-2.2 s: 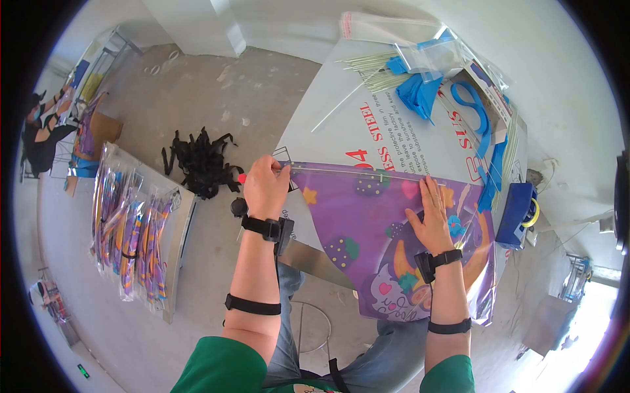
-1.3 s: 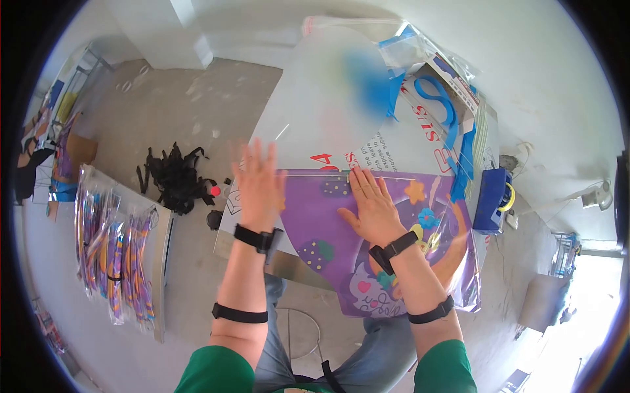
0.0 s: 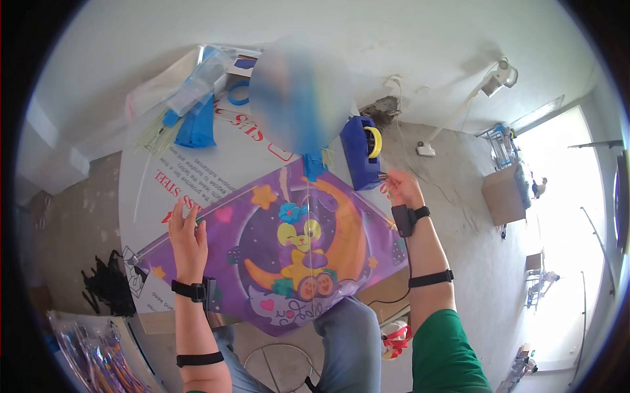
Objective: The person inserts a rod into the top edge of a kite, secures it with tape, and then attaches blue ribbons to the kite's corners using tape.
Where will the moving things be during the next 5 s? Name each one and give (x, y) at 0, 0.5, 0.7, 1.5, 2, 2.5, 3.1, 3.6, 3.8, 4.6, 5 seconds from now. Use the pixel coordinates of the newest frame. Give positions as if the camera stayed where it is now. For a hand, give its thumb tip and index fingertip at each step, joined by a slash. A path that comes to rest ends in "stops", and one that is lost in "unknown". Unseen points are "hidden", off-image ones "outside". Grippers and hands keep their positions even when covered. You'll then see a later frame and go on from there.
left hand: (200, 225)/(195, 207) (195, 227)/(195, 211) (182, 230)/(184, 215) (185, 237)/(189, 224) (184, 235)/(188, 223) (184, 235)/(187, 223) (184, 235)/(188, 218) (186, 236)/(193, 215) (187, 235)/(193, 215) (204, 242)/(194, 220) (207, 247)/(198, 223)
right hand: (390, 173)/(389, 176) (381, 189)/(382, 190) (376, 193)/(375, 194) (202, 217)/(206, 207) (202, 219)/(209, 210) (202, 219)/(208, 210) (202, 219)/(209, 211) (202, 219)/(208, 211) (202, 218)/(209, 210) (220, 219)/(225, 217) (221, 219)/(224, 219)

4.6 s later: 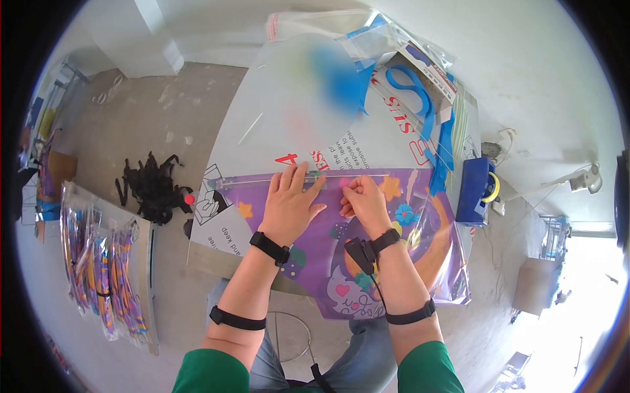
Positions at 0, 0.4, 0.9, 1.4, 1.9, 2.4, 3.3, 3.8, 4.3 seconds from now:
left hand: (320, 204)/(322, 178) (320, 211)/(324, 183) (323, 200)/(332, 177) (312, 176)/(324, 155) (309, 172)/(321, 154) (285, 172)/(297, 157) (285, 172)/(289, 164) (286, 183)/(298, 171) (288, 187)/(304, 173)
right hand: (344, 189)/(349, 190) (345, 190)/(348, 191) (415, 198)/(414, 195) (486, 216)/(481, 217) (486, 227)/(483, 229) (472, 232)/(472, 232) (314, 177)/(319, 163) (313, 179)/(326, 167) (313, 180)/(326, 166)

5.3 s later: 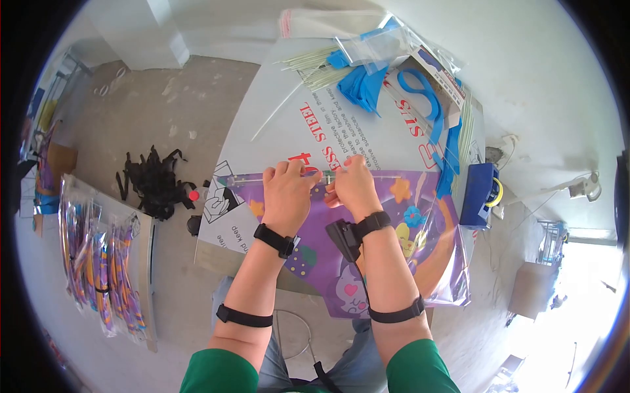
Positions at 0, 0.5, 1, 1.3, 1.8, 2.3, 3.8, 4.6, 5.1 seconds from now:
purple cartoon kite: (390, 239) (390, 239) (390, 239) (390, 239) (391, 241) (388, 229) outside (299, 253) (352, 248)
left hand: (304, 186)/(318, 175) (306, 190)/(321, 179) (306, 196)/(322, 184) (309, 197)/(325, 187) (314, 315)/(318, 300) (342, 286)/(338, 282) unknown
right hand: (337, 171)/(344, 170) (350, 180)/(355, 184) (351, 180)/(356, 181) (353, 183)/(355, 181) (431, 341)/(437, 334) outside/(415, 392) outside (353, 345)/(342, 351) (367, 339)/(352, 336)

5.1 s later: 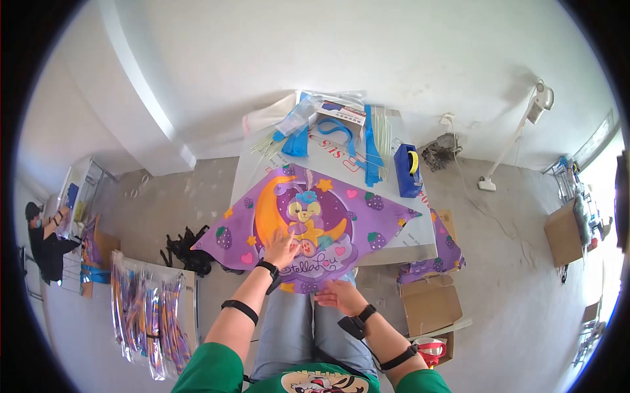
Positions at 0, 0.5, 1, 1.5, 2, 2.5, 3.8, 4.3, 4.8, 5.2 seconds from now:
single blue ribbon: hidden hidden hidden hidden hidden hidden (408, 320) (453, 345) (417, 252) (412, 249)
bunch of blue ribbons: (339, 128) (339, 128) (339, 128) (349, 127) (382, 352) (341, 339) (281, 290) (288, 264) (325, 259) (336, 249)
left hand: (299, 247)/(293, 230) (292, 244)/(288, 225) (292, 245)/(289, 226) (293, 244)/(289, 225) (330, 286)/(332, 258) (326, 360)/(336, 352) (250, 254)/(256, 258) (266, 219)/(277, 227) (386, 251)/(389, 246) (401, 244)/(405, 238)
right hand: (330, 279)/(322, 283) (363, 224)/(360, 225) (353, 154)/(350, 148) (377, 133)/(370, 120) (399, 357)/(401, 344) (344, 358)/(339, 335) (479, 295)/(477, 297) (511, 294)/(511, 292) (417, 238)/(418, 238) (412, 234)/(417, 235)

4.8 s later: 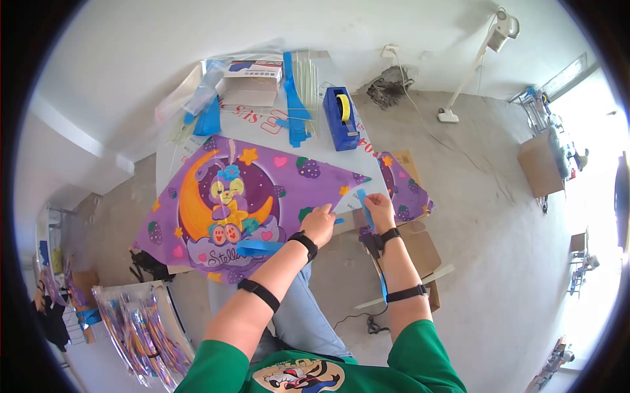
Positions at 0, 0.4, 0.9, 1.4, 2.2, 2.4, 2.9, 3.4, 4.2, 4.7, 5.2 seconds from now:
single blue ribbon: (368, 216) (362, 211) (364, 211) (366, 212) (361, 206) stops
bunch of blue ribbons: (260, 247) (271, 230) (273, 227) stops
piece of clear tape: hidden hidden hidden hidden hidden (355, 123) (358, 137) (353, 183) (350, 184) (349, 184) hidden
left hand: (327, 223)/(330, 216) (345, 210)/(351, 201) (347, 206)/(354, 191) stops
right hand: (364, 199)/(366, 199) (359, 192)/(366, 192) (358, 193)/(366, 193) (364, 196)/(371, 197) (353, 129)/(354, 132) (353, 128)/(354, 131) (354, 140)/(356, 144) (359, 174)/(359, 176) (357, 183)/(361, 177) stops

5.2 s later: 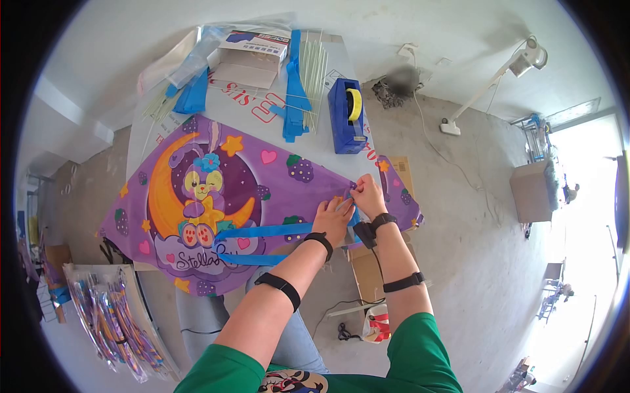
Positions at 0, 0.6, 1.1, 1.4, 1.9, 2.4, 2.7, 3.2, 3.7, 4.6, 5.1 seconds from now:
bunch of blue ribbons: (256, 232) (255, 232) (255, 232) (258, 232) (232, 289) outside outside outside outside outside outside
left hand: (342, 220)/(352, 206) (343, 220)/(352, 207) (342, 222)/(354, 209) (342, 224)/(354, 212) (229, 264)/(249, 260) unknown
right hand: (351, 191)/(360, 184) (350, 191)/(367, 188) (350, 198)/(366, 190) (350, 193)/(366, 190) (363, 192)/(369, 189) (222, 386)/(220, 379) outside outside outside outside outside

